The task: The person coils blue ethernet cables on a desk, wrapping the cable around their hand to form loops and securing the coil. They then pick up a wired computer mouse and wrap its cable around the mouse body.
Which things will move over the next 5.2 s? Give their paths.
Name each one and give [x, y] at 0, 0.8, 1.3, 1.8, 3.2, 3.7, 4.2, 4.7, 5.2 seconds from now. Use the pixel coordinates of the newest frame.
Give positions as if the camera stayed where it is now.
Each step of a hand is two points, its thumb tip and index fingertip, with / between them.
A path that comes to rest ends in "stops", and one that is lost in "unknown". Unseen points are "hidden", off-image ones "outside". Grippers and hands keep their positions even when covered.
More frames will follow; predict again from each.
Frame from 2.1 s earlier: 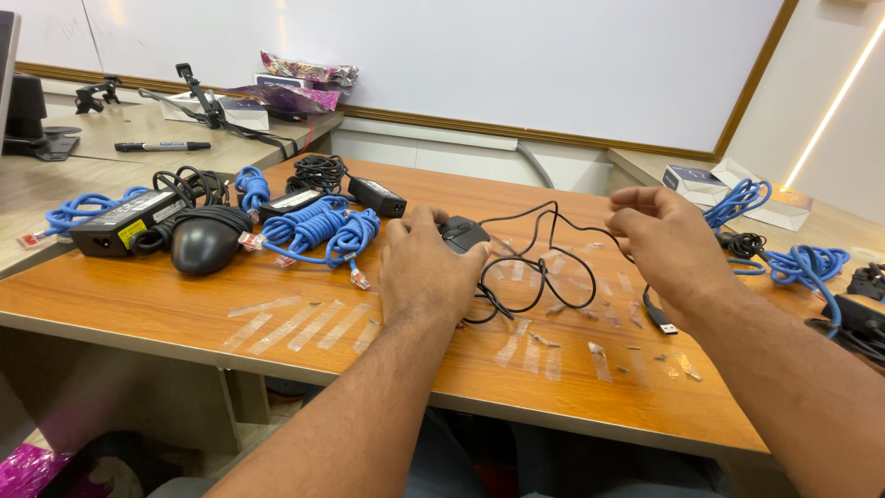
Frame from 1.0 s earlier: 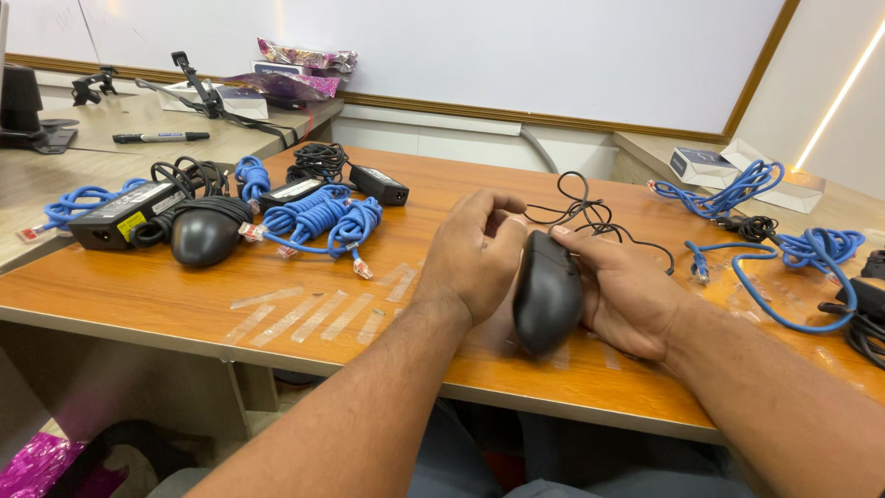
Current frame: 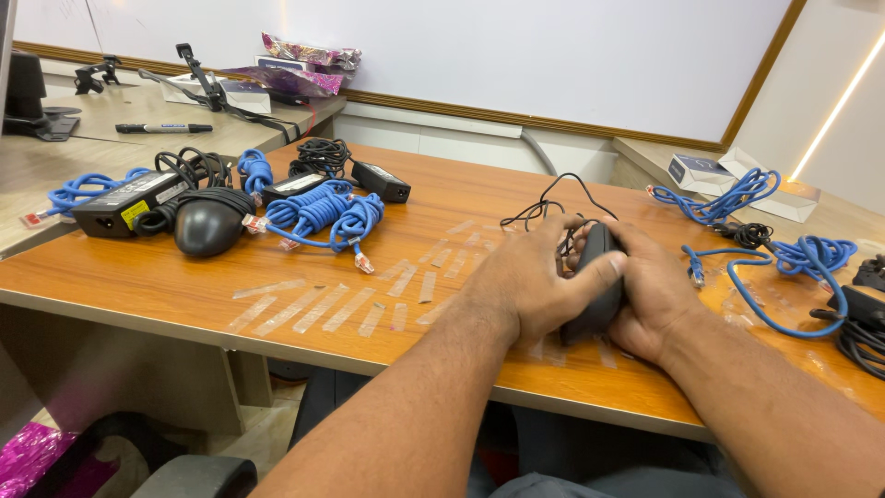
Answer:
black wired computer mouse: [596, 284] [585, 260] [586, 263] [581, 246] [602, 229] [599, 261] [573, 286] [565, 287] [561, 294]
left hand: [619, 265]/[578, 220] [599, 303]/[561, 253] [580, 302]/[549, 263] [605, 274]/[551, 256] [577, 285]/[558, 295] [597, 261]/[578, 257] [583, 235]/[558, 246] [582, 228]/[552, 241] [568, 241]/[550, 265]
right hand: [605, 215]/[577, 225] [585, 222]/[589, 216] [586, 234]/[591, 253] [596, 245]/[589, 257] [642, 214]/[613, 230] [596, 247]/[588, 263] [580, 268]/[564, 274] [580, 275]/[565, 280] [597, 278]/[580, 289]

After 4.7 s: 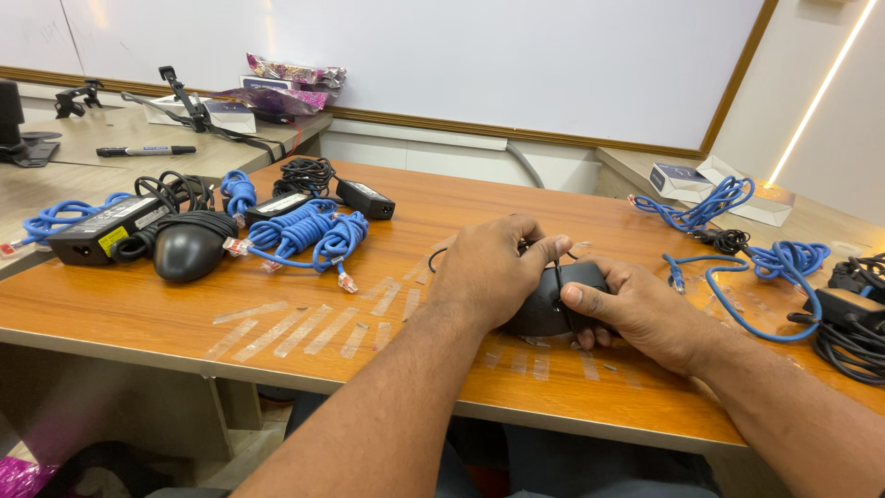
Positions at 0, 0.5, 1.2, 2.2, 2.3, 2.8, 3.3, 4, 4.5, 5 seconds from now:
black wired computer mouse: [552, 300] [548, 307] [578, 244] [574, 325] [582, 331] [586, 276] [562, 263] [555, 258] stops
left hand: [566, 242]/[538, 254] [553, 254]/[537, 278] [560, 306]/[544, 311] [571, 270]/[529, 263] [575, 267]/[536, 263] [538, 292]/[540, 291] [600, 309]/[574, 293] [593, 293]/[564, 297] [571, 267]/[542, 284] [553, 277]/[539, 294]
right hand: [566, 288]/[552, 293] [583, 291]/[567, 300] [606, 241]/[591, 244] [594, 272]/[577, 287] [601, 273]/[578, 288] [629, 237]/[599, 269] [611, 242]/[587, 245] [593, 275]/[570, 228] [576, 295]/[563, 231] [556, 284]/[563, 237]

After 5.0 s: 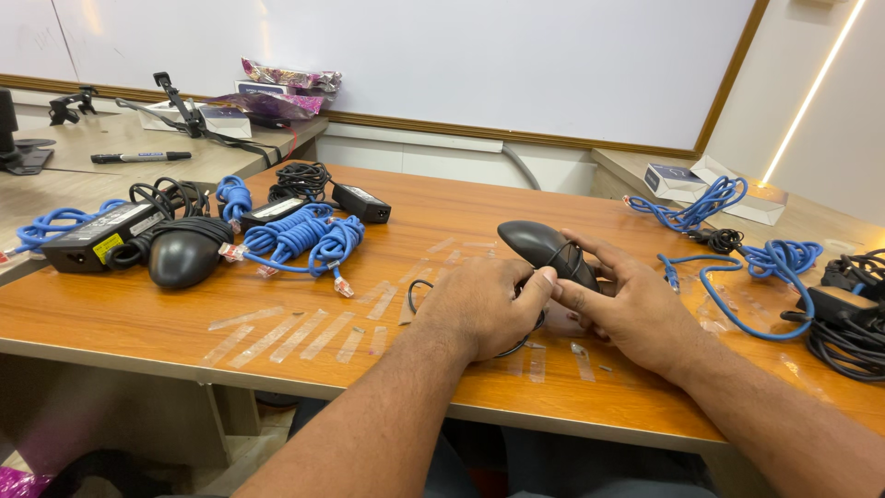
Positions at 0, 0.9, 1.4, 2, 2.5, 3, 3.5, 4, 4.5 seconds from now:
black wired computer mouse: [549, 256] [574, 275] [562, 300] [574, 315] [564, 295] [566, 262] [581, 255] [556, 315] [628, 261]
left hand: [548, 279]/[535, 296] [549, 271]/[545, 260] [543, 259]/[522, 252] [533, 287]/[540, 265] [530, 323]/[530, 292] [580, 317]/[562, 303] [546, 286]/[544, 295] [432, 199]/[447, 235] [430, 237]/[416, 254]
right hand: [552, 286]/[559, 239] [571, 259]/[575, 288] [588, 256]/[600, 316] [599, 266]/[592, 323] [598, 265]/[577, 296] [607, 243]/[580, 273] [606, 239]/[597, 272] [577, 283]/[585, 319] [650, 236]/[630, 279]

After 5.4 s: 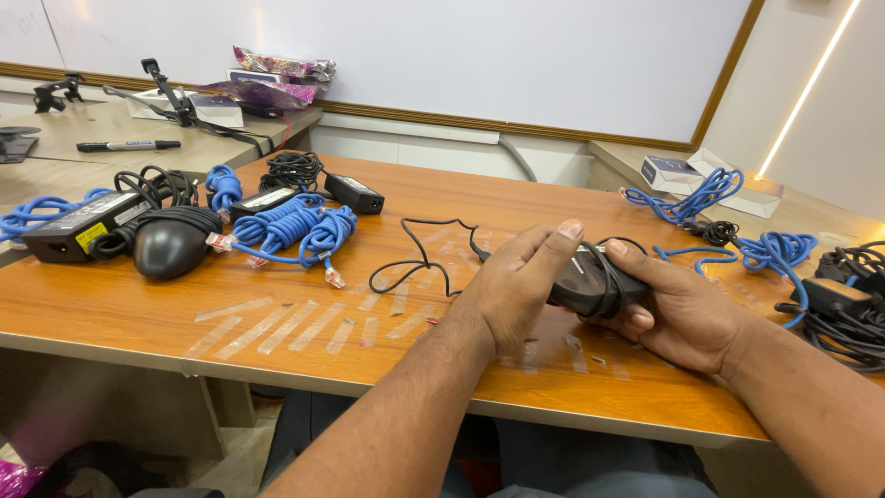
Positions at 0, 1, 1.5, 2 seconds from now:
black wired computer mouse: [586, 279] [573, 254] [574, 248] [581, 240]
left hand: [578, 221]/[591, 247] [621, 286]/[573, 288] [606, 266]/[567, 306] [553, 260]/[537, 285]
right hand: [616, 242]/[586, 279] [613, 238]/[599, 281] [616, 229]/[597, 267] [625, 225]/[598, 254]

